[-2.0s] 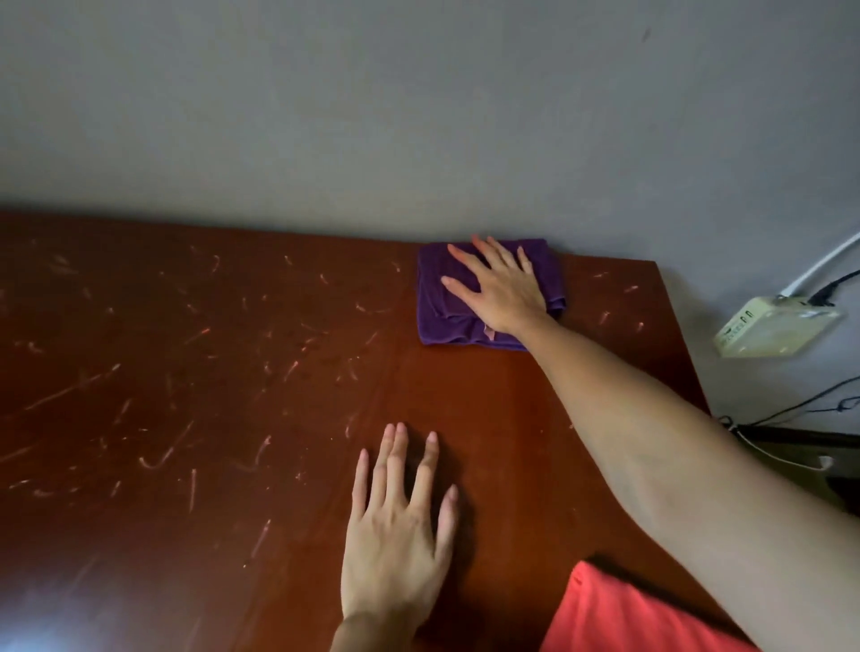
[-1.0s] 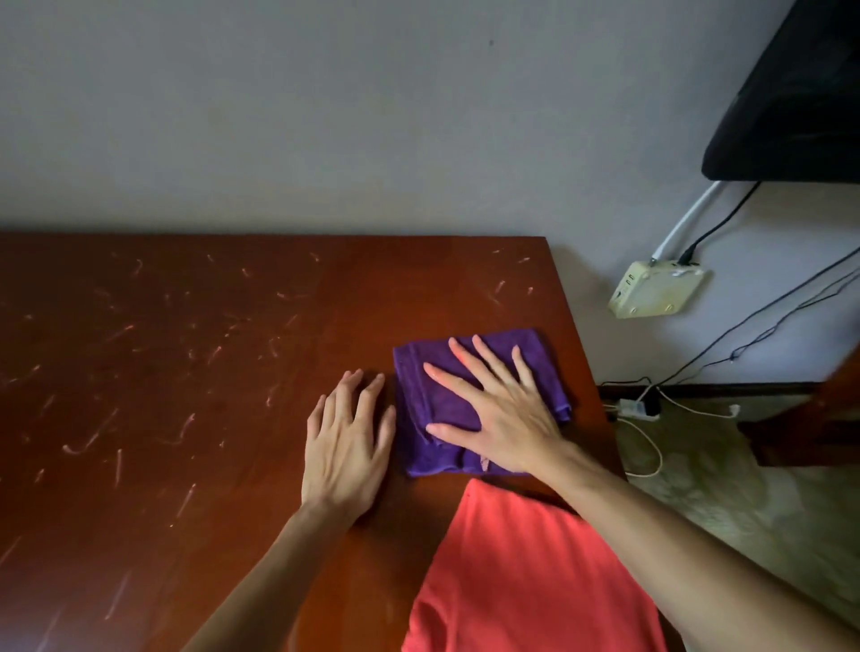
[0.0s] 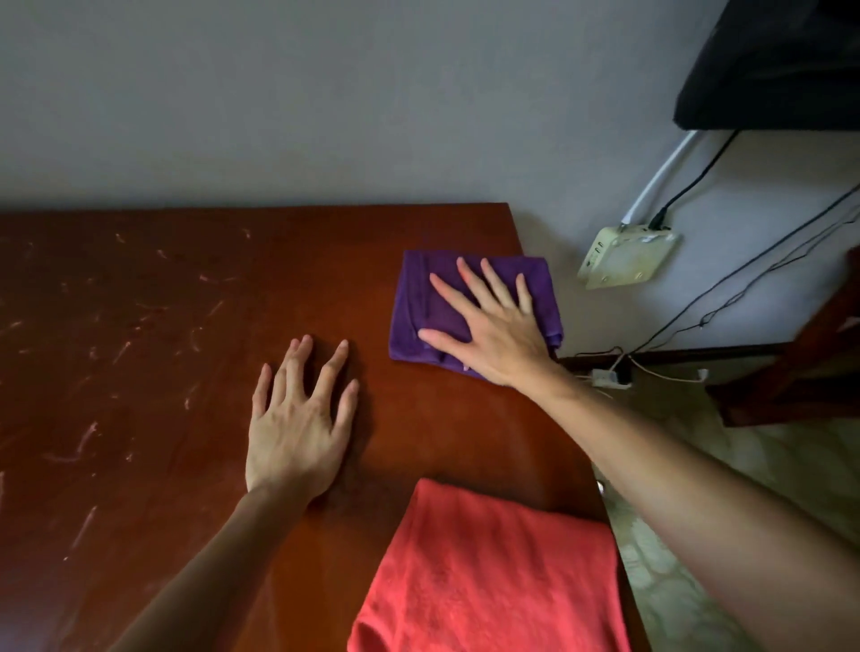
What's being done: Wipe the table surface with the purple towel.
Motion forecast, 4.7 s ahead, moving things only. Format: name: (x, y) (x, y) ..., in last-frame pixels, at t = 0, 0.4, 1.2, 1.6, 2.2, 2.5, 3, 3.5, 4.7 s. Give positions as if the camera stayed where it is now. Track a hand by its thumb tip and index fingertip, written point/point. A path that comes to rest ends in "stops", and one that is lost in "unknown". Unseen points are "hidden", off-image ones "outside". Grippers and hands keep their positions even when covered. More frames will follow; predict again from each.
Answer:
purple towel: (476, 312) (498, 392) (440, 249) (322, 374) (86, 642) (177, 379) (233, 243) (135, 365) (88, 253)
left hand: (350, 383)/(341, 340) (315, 407)/(313, 367) (292, 420)/(295, 376) (191, 442)/(193, 427) outside outside outside outside outside
right hand: (427, 335)/(438, 276) (443, 414)/(453, 342) (382, 250)/(407, 217) (245, 395)/(286, 330) outside/(34, 571) (94, 393)/(139, 329) (163, 246)/(196, 210) (51, 406)/(93, 337) (20, 275)/(45, 233)

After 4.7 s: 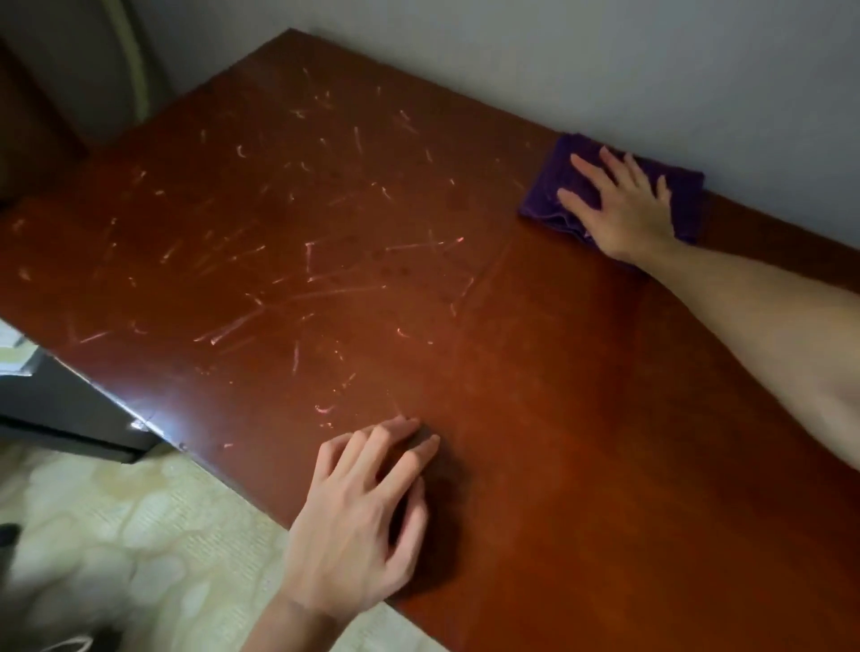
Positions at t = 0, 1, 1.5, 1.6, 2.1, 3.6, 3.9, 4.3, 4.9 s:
purple towel: (613, 196) (425, 495) (226, 302) (210, 273) (198, 249) (215, 294) (373, 391) (455, 243) (495, 134)
left hand: (423, 487)/(438, 447) (268, 525)/(264, 515) (190, 416)/(173, 407) (192, 393)/(170, 380) (180, 391)/(166, 373) (66, 295)/(77, 275) (220, 321)/(214, 290) (223, 315)/(227, 278) (225, 317)/(232, 275)
right hand: (560, 193)/(576, 159) (353, 548)/(350, 452) (162, 340)/(148, 288) (149, 302)/(129, 254) (151, 291)/(124, 246) (174, 336)/(168, 283) (318, 437)/(320, 364) (409, 255)/(423, 209) (439, 135)/(471, 112)

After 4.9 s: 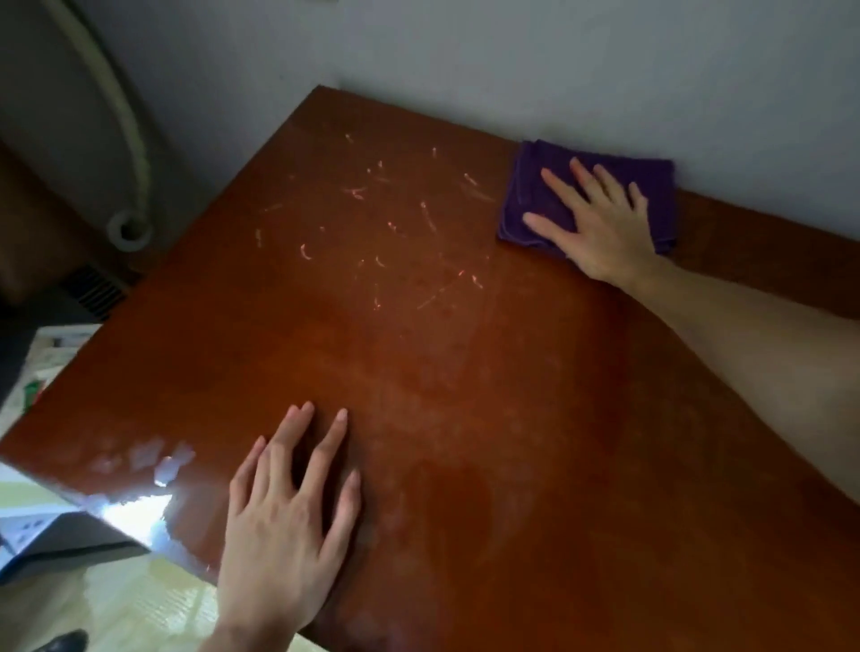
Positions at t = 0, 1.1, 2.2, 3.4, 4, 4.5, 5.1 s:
purple towel: (589, 200) (472, 319) (369, 418) (388, 136) (241, 338) (231, 270) (319, 123)
left hand: (351, 477)/(340, 416) (263, 380)/(276, 336) (251, 372)/(246, 332) (180, 322)/(191, 281) (128, 309)/(140, 263) (142, 304)/(147, 266) (109, 291)/(130, 257)
right hand: (531, 213)/(548, 172) (404, 331)/(426, 270) (286, 453)/(324, 377) (336, 149)/(359, 113) (171, 360)/(203, 296) (176, 296)/(194, 242) (263, 128)/(291, 101)

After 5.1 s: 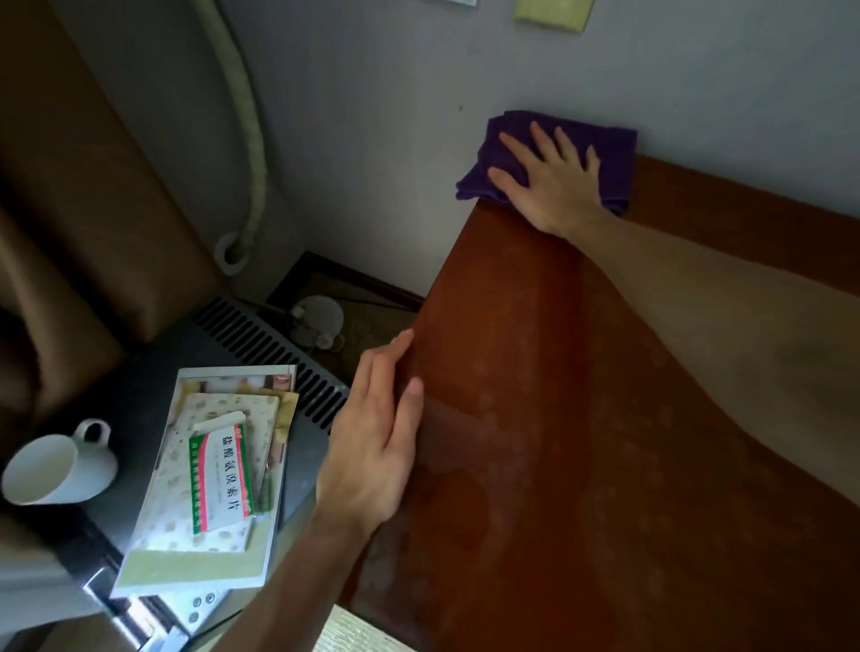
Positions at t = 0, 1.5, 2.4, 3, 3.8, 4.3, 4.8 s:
purple towel: (551, 164) (643, 184) outside (762, 249) outside outside outside
left hand: (418, 377)/(415, 329) (566, 412)/(566, 362) (650, 483)/(636, 446) (766, 454)/(758, 397) (774, 468)/(745, 406) outside/(796, 419) outside
right hand: (492, 169)/(509, 137) (581, 189)/(605, 149) outside/(624, 588) (727, 228)/(738, 193) outside outside outside

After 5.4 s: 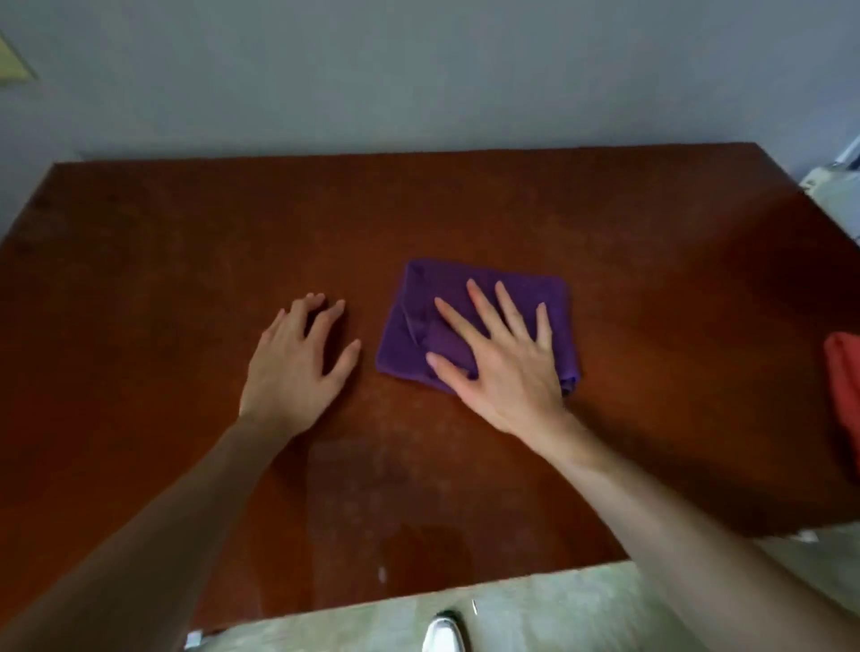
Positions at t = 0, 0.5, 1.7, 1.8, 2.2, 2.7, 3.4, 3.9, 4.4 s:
purple towel: (480, 328) (558, 399) (630, 324) (663, 373) (679, 328) (639, 170) (776, 259) (753, 222) (703, 165)
left hand: (355, 342)/(336, 309) (442, 351)/(423, 318) (481, 316)/(465, 291) (503, 331)/(487, 306) (572, 316)/(543, 290) (660, 238)/(627, 220) (657, 248)/(633, 227) (627, 247)/(604, 223) (623, 245)/(608, 220)
right hand: (430, 350)/(440, 298) (505, 436)/(522, 363) (611, 370)/(610, 310) (640, 415)/(641, 349) (666, 343)/(659, 290) (627, 176)/(621, 146) (780, 280)/(761, 236) (758, 223)/(735, 194) (684, 173)/(678, 150)

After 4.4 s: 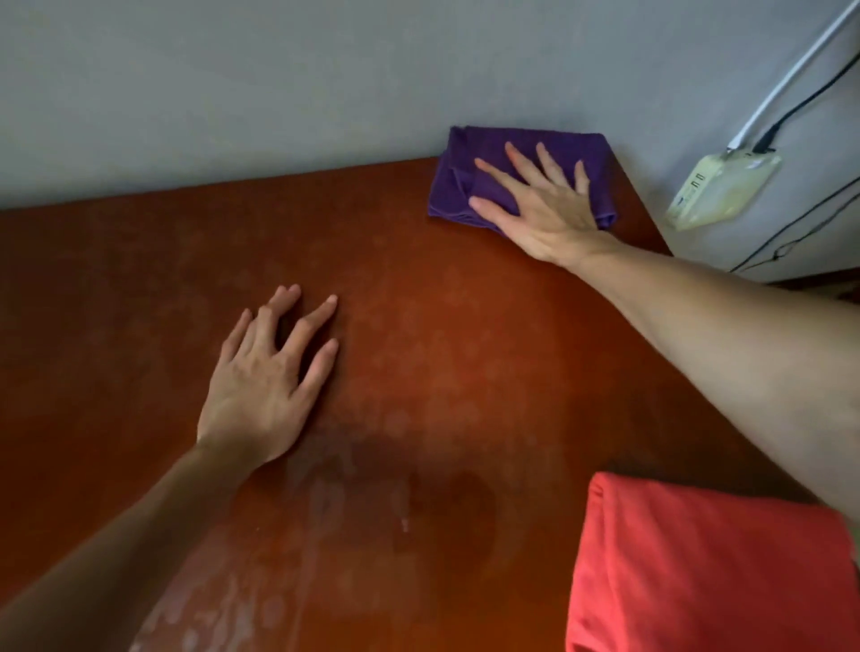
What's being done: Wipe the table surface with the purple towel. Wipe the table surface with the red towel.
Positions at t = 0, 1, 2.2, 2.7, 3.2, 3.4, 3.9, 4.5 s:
purple towel: (521, 179) outside outside stops
red towel: (712, 571) (712, 571) (565, 236) (569, 219) (549, 429) (515, 385) (441, 201) (400, 402)
left hand: (328, 343)/(329, 295) (338, 512)/(352, 457) (518, 548)/(516, 464) (525, 546)/(521, 465) (411, 546)/(388, 515) (292, 497)/(275, 443) (273, 486)/(274, 424) (249, 502)/(246, 449)
right hand: (472, 202)/(480, 162) outside/(403, 645) (519, 237)/(523, 184) (526, 232)/(527, 179) (475, 481)/(482, 376) (444, 423)/(452, 329) (368, 206)/(387, 155) (298, 460)/(310, 362)

